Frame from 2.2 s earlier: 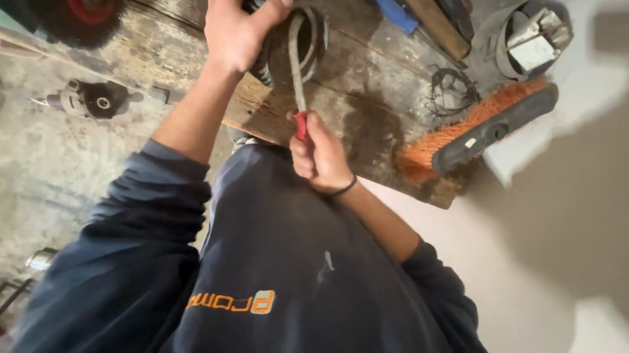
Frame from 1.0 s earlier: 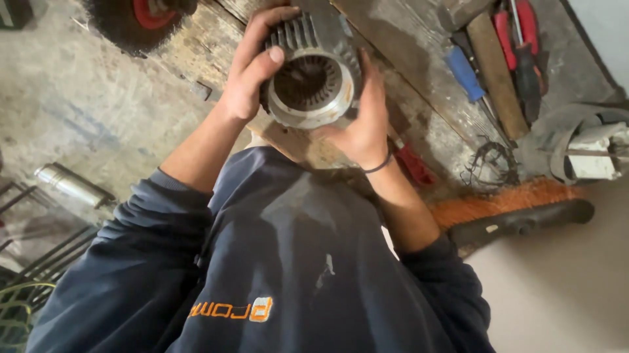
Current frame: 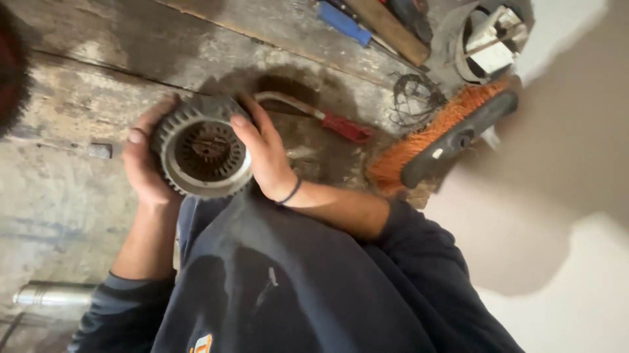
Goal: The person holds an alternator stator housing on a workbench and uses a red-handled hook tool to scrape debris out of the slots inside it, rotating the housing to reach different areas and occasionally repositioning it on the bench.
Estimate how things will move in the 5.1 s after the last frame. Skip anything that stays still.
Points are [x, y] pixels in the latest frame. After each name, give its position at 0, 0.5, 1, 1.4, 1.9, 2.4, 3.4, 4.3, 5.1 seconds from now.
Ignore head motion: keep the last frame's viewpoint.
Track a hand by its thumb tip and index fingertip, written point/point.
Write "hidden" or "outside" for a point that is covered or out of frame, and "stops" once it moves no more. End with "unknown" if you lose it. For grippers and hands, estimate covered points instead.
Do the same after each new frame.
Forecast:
finned metal stator housing: [204, 147] [206, 150] [206, 146] [202, 146] [195, 134] [195, 134] [197, 128] [199, 128] [197, 123]
black-handled knife: hidden hidden [315, 7] [339, 24] [258, 141] [265, 152] [209, 104] [201, 123] [196, 141]
left hand: [126, 136]/[165, 102] [118, 130]/[172, 112] [128, 124]/[173, 111] [130, 131]/[155, 116] [149, 171]/[143, 152] [195, 170]/[185, 162] [162, 177]/[157, 141] [165, 172]/[156, 147] [162, 173]/[155, 146]
right hand: [238, 119]/[238, 93] [272, 86]/[278, 79] [331, 21]/outside [355, 26]/[354, 9] [294, 131]/[291, 118] [269, 158]/[261, 159] [227, 92]/[209, 112] [218, 120]/[202, 132] [213, 150]/[189, 143]

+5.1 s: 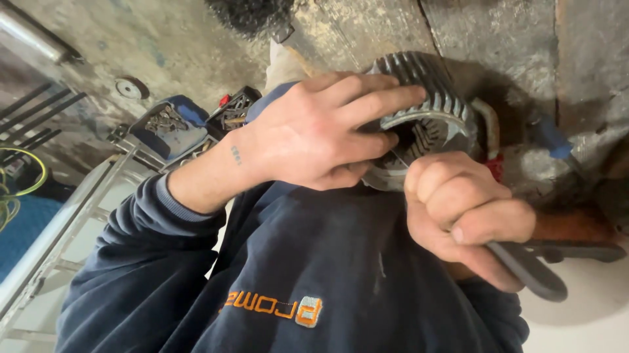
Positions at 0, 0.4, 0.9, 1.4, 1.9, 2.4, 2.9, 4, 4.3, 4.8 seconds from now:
finned metal stator housing: [421, 118] [420, 120] [413, 123] [410, 125] [405, 128] [404, 133] [393, 139] [393, 154] [386, 161] [396, 183]
black-handled knife: [477, 230] [478, 221] [440, 209] [439, 199] [458, 209] [457, 201] [437, 191] [419, 230] [410, 217] [471, 235]
left hand: [359, 165]/[382, 139] [353, 160]/[418, 130] [364, 166]/[437, 100] [360, 163]/[432, 107] [356, 157]/[434, 106] [357, 159]/[432, 104] [449, 149]/[467, 122] [440, 182]/[448, 159] [431, 193]/[440, 171] [437, 227]/[448, 198]
right hand: [507, 284]/[466, 224] [517, 269]/[475, 222] [441, 252]/[428, 208] [416, 197]/[433, 184] [480, 254]/[484, 221] [500, 254]/[496, 221] [461, 235]/[465, 211] [414, 268]/[427, 273] [410, 252]/[416, 256] [518, 299]/[521, 286]

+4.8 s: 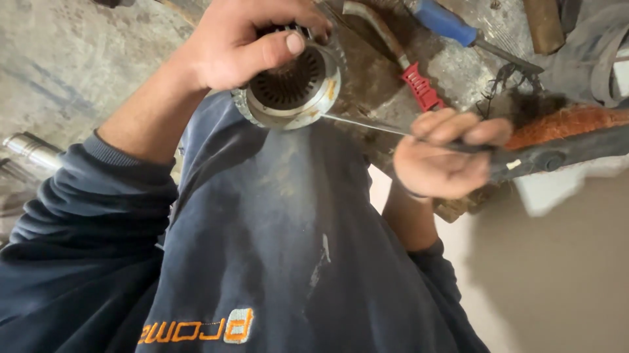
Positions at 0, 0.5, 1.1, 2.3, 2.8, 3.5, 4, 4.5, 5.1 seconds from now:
finned metal stator housing: [288, 71] [267, 59] [241, 30] [259, 37] [253, 103] [245, 78] [267, 52] [260, 31] [273, 47]
red-handled curved wire brush: [399, 57] [399, 57] [399, 57] [399, 57] [399, 57] [399, 57] [399, 57] [398, 57] [431, 59]
black-handled knife: [418, 135] [430, 125] hidden [371, 82] stops
left hand: [298, 42]/[312, 29] [236, 8]/[268, 9] outside outside [208, 36]/[249, 19] [164, 27]/[223, 10] outside [202, 57]/outside [237, 106]/outside
right hand: [480, 155]/[471, 134] [444, 103]/[435, 97] [323, 77]/[341, 58] [259, 102]/[319, 32] [323, 81]/[267, 80] [316, 82]/[270, 111] [338, 73]/[292, 97] [382, 74]/[383, 80] [446, 55]/[451, 56]

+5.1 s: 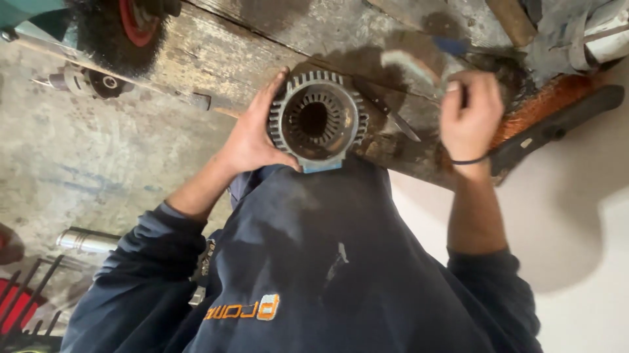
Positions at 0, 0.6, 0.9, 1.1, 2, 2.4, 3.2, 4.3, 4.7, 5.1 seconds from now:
finned metal stator housing: [316, 120] [327, 124] [326, 123] [327, 123] [342, 111] [346, 110] [340, 102] [336, 96] [349, 86] [346, 81]
red-handled curved wire brush: [432, 78] [393, 143] [391, 128] [370, 146] [362, 146] [345, 146] [379, 142] [330, 136] [400, 121] [348, 126]
left hand: [300, 171]/[280, 73] [301, 174]/[299, 72] [308, 166]/[298, 74] [310, 167]/[296, 76] [305, 166]/[332, 66] [340, 158]/[310, 80] [307, 156]/[306, 50] [336, 158]/[294, 77] [306, 59]/[318, 19] [295, 68]/[315, 46]
right hand: [451, 81]/[454, 80] [420, 170]/[399, 130] [430, 151]/[393, 118] [397, 162]/[368, 139] [397, 167]/[373, 142] [363, 173]/[359, 143] [397, 156]/[379, 132] [334, 164]/[333, 132] [438, 153]/[429, 114] [368, 153]/[366, 169]

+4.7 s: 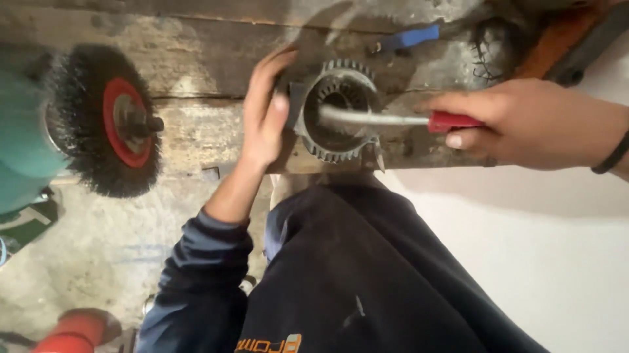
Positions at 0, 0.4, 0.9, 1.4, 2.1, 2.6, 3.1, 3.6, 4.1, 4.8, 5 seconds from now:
finned metal stator housing: [336, 111] [332, 107] [334, 118] [328, 118] [327, 114] [329, 107] [329, 96] [329, 98] [333, 127] [336, 125] [337, 113]
red-handled curved wire brush: [401, 120] [352, 140] [369, 133] [381, 132] [374, 139] [367, 129] [332, 134] [337, 132] [368, 147] [358, 152] [340, 153]
left hand: [285, 105]/[285, 60] [279, 117]/[291, 85] [286, 99]/[308, 62] [279, 82]/[305, 56] [266, 82]/[301, 73] [267, 80]/[295, 63] [259, 82]/[290, 61] [266, 93]/[290, 68] [280, 117]/[308, 77] [285, 99]/[314, 78] [292, 133]/[302, 100]
right hand: [449, 145]/[427, 107] [379, 164]/[383, 178] [409, 146]/[428, 143] [411, 149]/[426, 142] [399, 151]/[421, 154] [393, 156]/[400, 173] [346, 158]/[350, 184] [352, 158]/[356, 182] [393, 164]/[415, 173] [381, 168]/[400, 177] [357, 179]/[365, 200]

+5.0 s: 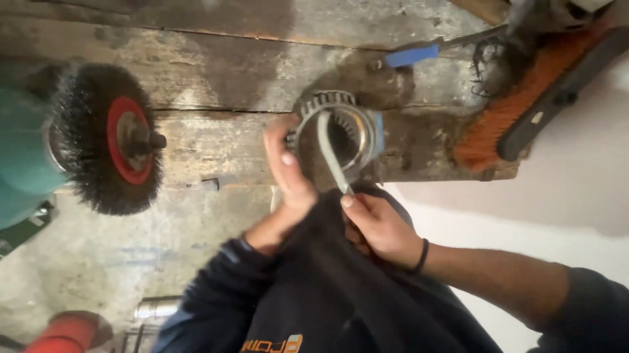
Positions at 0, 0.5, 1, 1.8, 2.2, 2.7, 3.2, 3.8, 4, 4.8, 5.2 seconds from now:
finned metal stator housing: [334, 135] [336, 135] [328, 132] [340, 135] [341, 136] [322, 135] [313, 138] [316, 137] [324, 124] [324, 121] [323, 126]
red-handled curved wire brush: [336, 172] [351, 164] [363, 157] [364, 161] [388, 159] [334, 166] [333, 165] [335, 174] [330, 165] [352, 145] [333, 154]
left hand: [290, 155]/[300, 121] [290, 107]/[321, 84] [284, 127]/[301, 92] [299, 108]/[326, 93] [293, 150]/[290, 108] [282, 156]/[284, 121] [258, 128]/[296, 97] [257, 129]/[294, 112] [281, 155]/[288, 125] [280, 157]/[271, 117] [280, 107]/[303, 75]
right hand: [353, 197]/[360, 218] [373, 188]/[385, 194] [393, 177]/[424, 184] [386, 176]/[405, 188] [407, 183]/[424, 189] [353, 194]/[360, 213] [354, 191]/[365, 202] [354, 198]/[369, 211] [341, 189]/[343, 210] [372, 180]/[380, 193] [349, 180]/[360, 201]

